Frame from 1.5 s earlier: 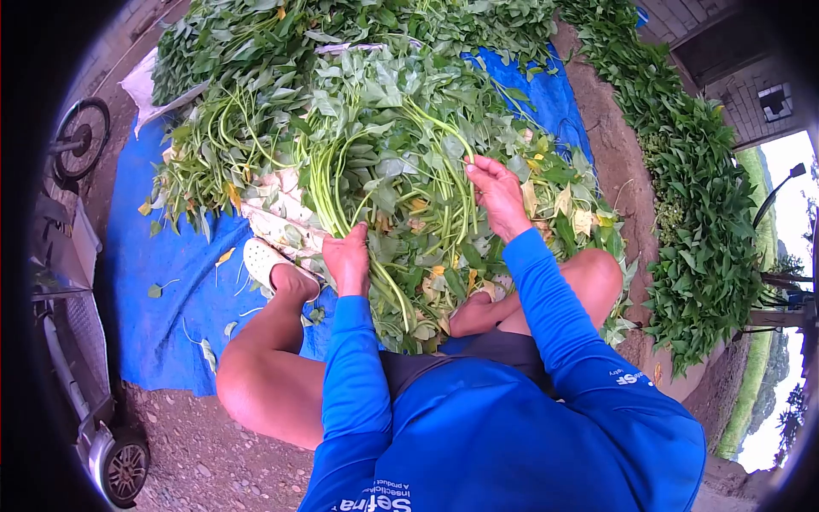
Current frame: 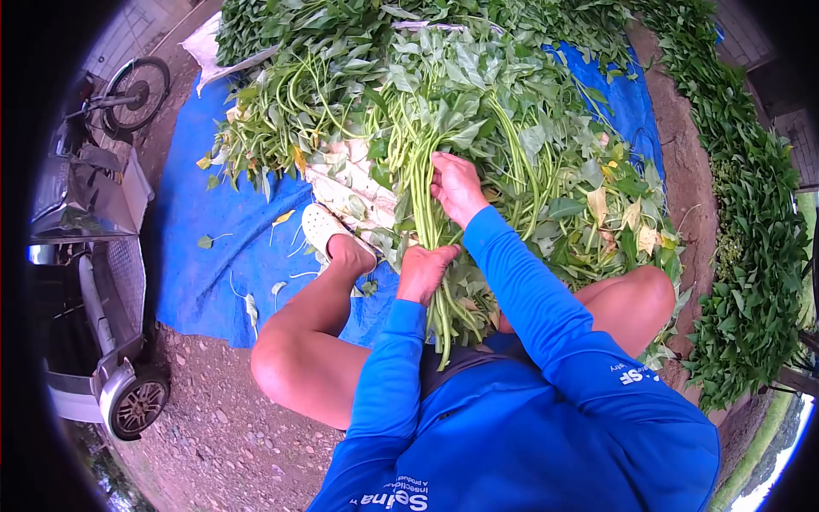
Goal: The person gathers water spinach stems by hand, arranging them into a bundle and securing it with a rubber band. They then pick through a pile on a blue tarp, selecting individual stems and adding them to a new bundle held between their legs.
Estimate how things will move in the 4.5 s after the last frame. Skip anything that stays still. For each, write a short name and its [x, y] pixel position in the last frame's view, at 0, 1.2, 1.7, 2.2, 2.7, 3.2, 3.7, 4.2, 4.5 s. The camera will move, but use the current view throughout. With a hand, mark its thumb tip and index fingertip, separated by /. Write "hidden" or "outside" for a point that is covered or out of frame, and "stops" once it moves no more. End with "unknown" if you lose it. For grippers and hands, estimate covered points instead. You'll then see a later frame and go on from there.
bundle of water spinach: [420, 192] [398, 187] [401, 185] [411, 197] [403, 190] [418, 206] [393, 193] [404, 187] [410, 187]
water spinach stem: hidden [548, 110] [519, 118] [453, 162] [547, 107] [430, 195] hidden hidden hidden
water spinach stem: hidden hidden hidden hidden hidden hidden [523, 156] [564, 113] [544, 97]
left hand: [453, 249]/[450, 252] [435, 217]/[431, 229] [438, 211]/[431, 217] [445, 211]/[444, 221] [437, 207]/[428, 219] [454, 227]/[452, 228] [429, 215]/[422, 214] [442, 214]/[430, 207] [451, 208]/[439, 203]
right hand: [428, 155]/[419, 158] [572, 167]/[564, 159] [555, 199]/[558, 181] [487, 230]/[489, 216] [588, 188]/[586, 171] [452, 257]/[452, 250] [527, 200]/[539, 196] [566, 165]/[559, 152] [543, 172]/[546, 153]

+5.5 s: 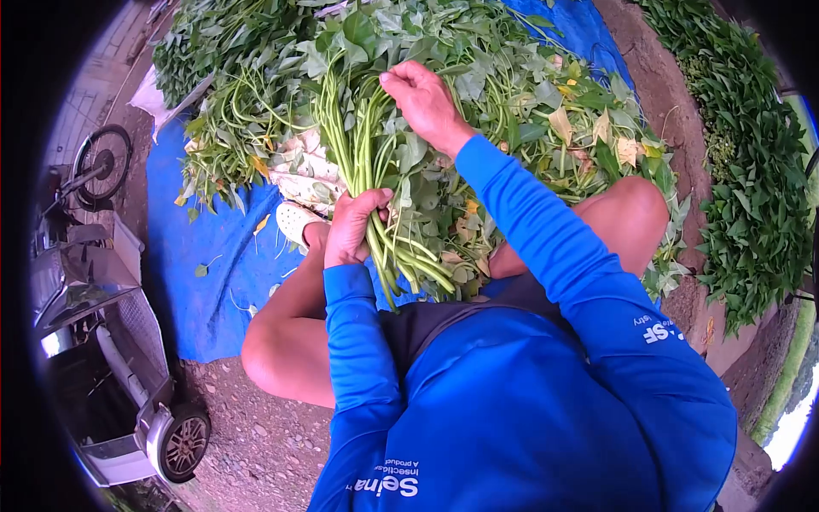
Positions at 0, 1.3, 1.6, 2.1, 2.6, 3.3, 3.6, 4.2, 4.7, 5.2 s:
bundle of water spinach: [356, 154] [307, 159] [320, 152] [327, 151] [321, 153] [318, 155] [326, 153] [357, 159] [322, 151] [332, 142]
water spinach stem: hidden [461, 113] [452, 91] [465, 88] [449, 76] [470, 24] [440, 29] [368, 142] hidden hidden
handful of water spinach stems: hidden hidden hidden hidden hidden hidden hidden [478, 80] [478, 80] [455, 80]
left hand: [387, 192]/[385, 191] [349, 174]/[349, 183] [361, 176]/[360, 181] [366, 173]/[364, 174] [361, 178]/[361, 184] [358, 181]/[349, 189] [361, 182]/[342, 192] [398, 195]/[396, 183] [365, 176]/[363, 170] [372, 172]/[372, 169]
right hand: [383, 77]/[386, 84] [483, 136]/[479, 132] [454, 97]/[459, 98] [476, 116]/[490, 97] [466, 100]/[457, 95] [490, 49]/[491, 44] [450, 57]/[456, 46] [377, 163]/[375, 157] [484, 101]/[514, 96] [467, 117]/[483, 98]

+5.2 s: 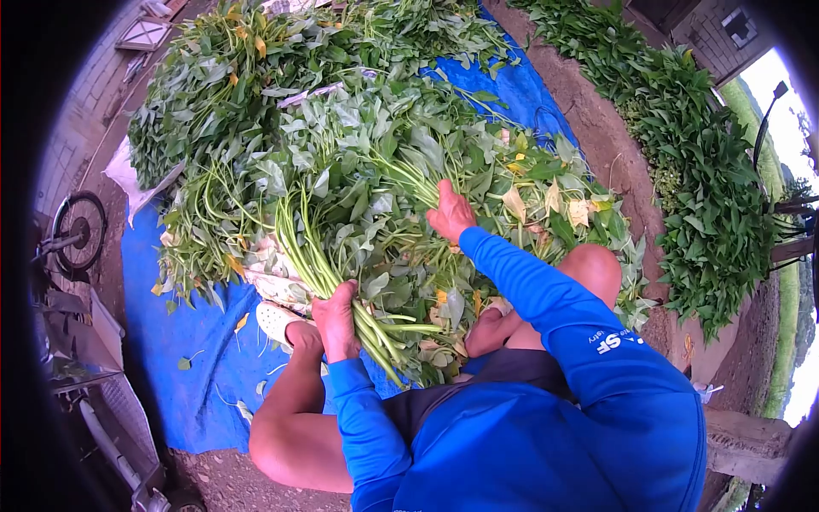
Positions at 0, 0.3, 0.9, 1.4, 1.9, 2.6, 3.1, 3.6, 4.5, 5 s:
bundle of water spinach: [311, 256] [297, 264] [293, 270] [298, 265] [299, 258] [303, 259] [308, 260] [325, 261] [337, 259] [356, 275]
handful of water spinach stems: [416, 183] [456, 107] [405, 226] [405, 226] [405, 226] [405, 226] [405, 226] hidden hidden hidden
water spinach stem: hidden hidden hidden hidden [411, 168] [488, 59] [467, 146] [411, 165] [440, 158] [384, 277]
left hand: [352, 283]/[350, 280] [342, 287]/[336, 280] [337, 291]/[336, 289] [337, 290]/[331, 280] [344, 292]/[339, 285] [347, 291]/[341, 280] [354, 288]/[349, 281] [371, 278]/[361, 269] [381, 276]/[378, 274] [390, 292]/[396, 291]
right hand: [429, 215]/[442, 193] [474, 131]/[482, 106] [439, 202]/[442, 174] [413, 220]/[418, 214] [434, 190]/[441, 188] [515, 82]/[499, 84] [514, 185]/[491, 180] [456, 221]/[449, 206] [488, 208]/[486, 188] [423, 303]/[420, 306]

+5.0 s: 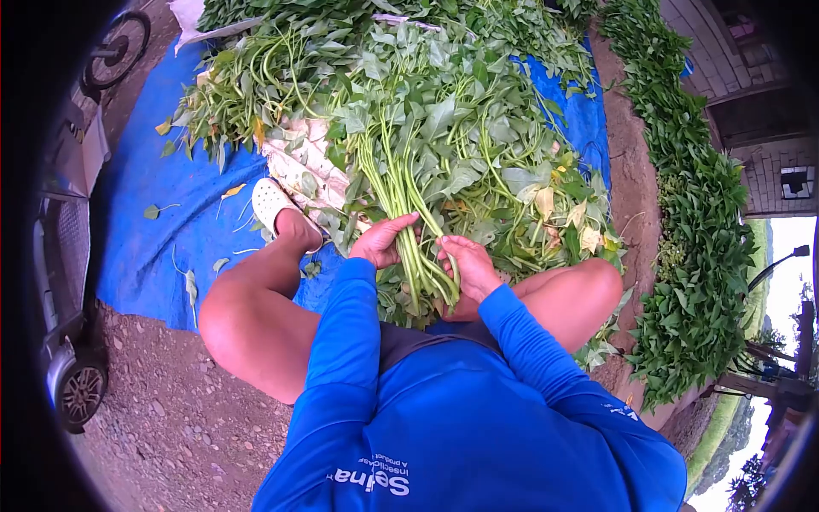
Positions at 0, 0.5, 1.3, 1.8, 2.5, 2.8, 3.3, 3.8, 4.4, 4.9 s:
bundle of water spinach: [389, 186] [388, 182] [415, 173] [427, 173] [335, 143] [328, 140] [332, 126] [368, 135] [336, 131] [331, 138]
left hand: [415, 215]/[417, 219] [411, 226]/[406, 222] [430, 227]/[401, 213] [436, 235]/[430, 223] [367, 171]/[369, 174] [358, 173]/[360, 176] [359, 154]/[354, 161] [381, 169]/[381, 178] [363, 159]/[362, 166] [360, 167]/[360, 172]
right hand: [442, 239]/[436, 241] [430, 204]/[428, 198] [454, 166]/[466, 169] [435, 145]/[435, 135] [401, 269]/[402, 265] [435, 254]/[423, 256] [445, 316]/[449, 310] [439, 191]/[440, 185] [453, 272]/[451, 273] [440, 182]/[458, 148]

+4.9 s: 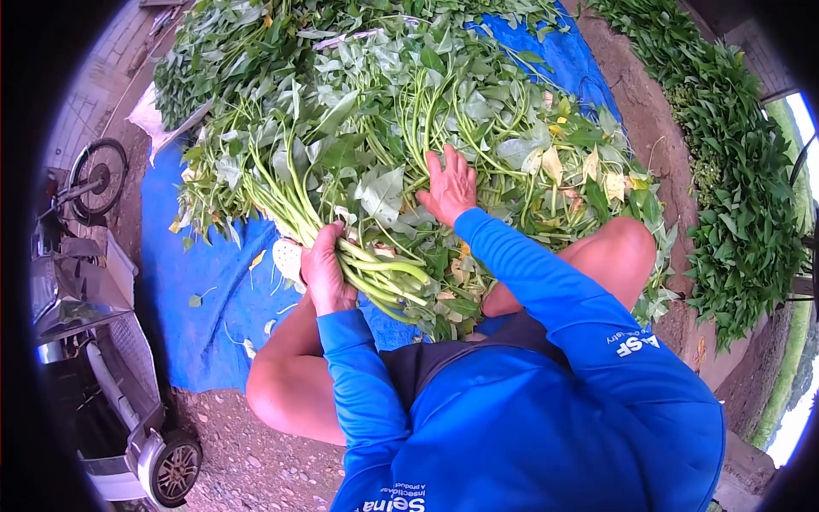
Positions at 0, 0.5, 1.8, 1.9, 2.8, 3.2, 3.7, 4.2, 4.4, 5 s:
bundle of water spinach: [294, 207] [289, 203] [358, 189] [361, 192] [373, 200] [370, 186] [370, 192] [378, 196] [363, 202] [361, 186]
handful of water spinach stems: [422, 122] [509, 71] hidden hidden hidden hidden hidden hidden hidden hidden
water spinach stem: hidden hidden hidden hidden hidden [508, 138] [500, 131] [401, 194] hidden hidden
left hand: [332, 221]/[335, 224] [330, 215]/[331, 214] [398, 223]/[390, 211] [401, 223]/[392, 213] [413, 229]/[413, 231] [411, 219]/[409, 224] [412, 219]/[410, 221] [417, 221]/[418, 221] [401, 224]/[403, 226] [400, 214]/[400, 218]
right hand: [428, 191]/[432, 151] [526, 106]/[518, 92] [529, 120]/[513, 126] [516, 134]/[502, 138] [459, 197]/[454, 198] [507, 168]/[512, 165] [502, 170]/[507, 155] [418, 243]/[416, 237] [411, 266]/[411, 241] [533, 158]/[543, 157]

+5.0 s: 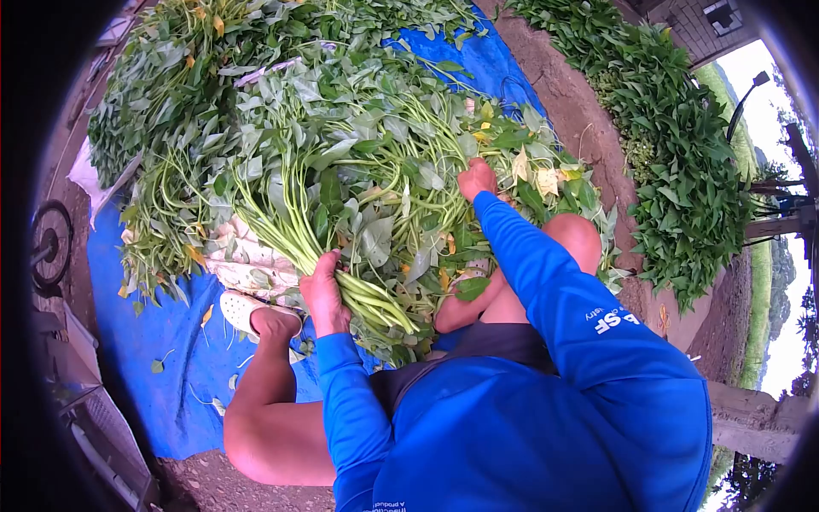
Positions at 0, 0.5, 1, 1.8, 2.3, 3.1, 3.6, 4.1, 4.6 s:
bundle of water spinach: [292, 230] [289, 233] [292, 237] [323, 253] [321, 251] [255, 253] [255, 259] [264, 244] [303, 242]
water spinach stem: [450, 141] [493, 100] [431, 94] [337, 249] hidden hidden hidden hidden hidden
water spinach stem: hidden hidden hidden hidden hidden [378, 197] [394, 97] [426, 53] [336, 228]
left hand: [334, 253]/[335, 256] [337, 256]/[338, 258] [338, 257]/[341, 260] [349, 261]/[359, 264] [365, 300]/[362, 293] [299, 286]/[296, 281] [299, 287]/[301, 284] [312, 269]/[309, 265] [347, 258]/[346, 254]
right hand: [461, 170]/[470, 166] [508, 109]/[494, 106] [477, 147]/[467, 126] [377, 285]/[376, 286] [296, 170]/[299, 180] [386, 184]/[401, 181] [407, 103]/[398, 98] [506, 119]/[477, 96] [383, 262]/[374, 248]

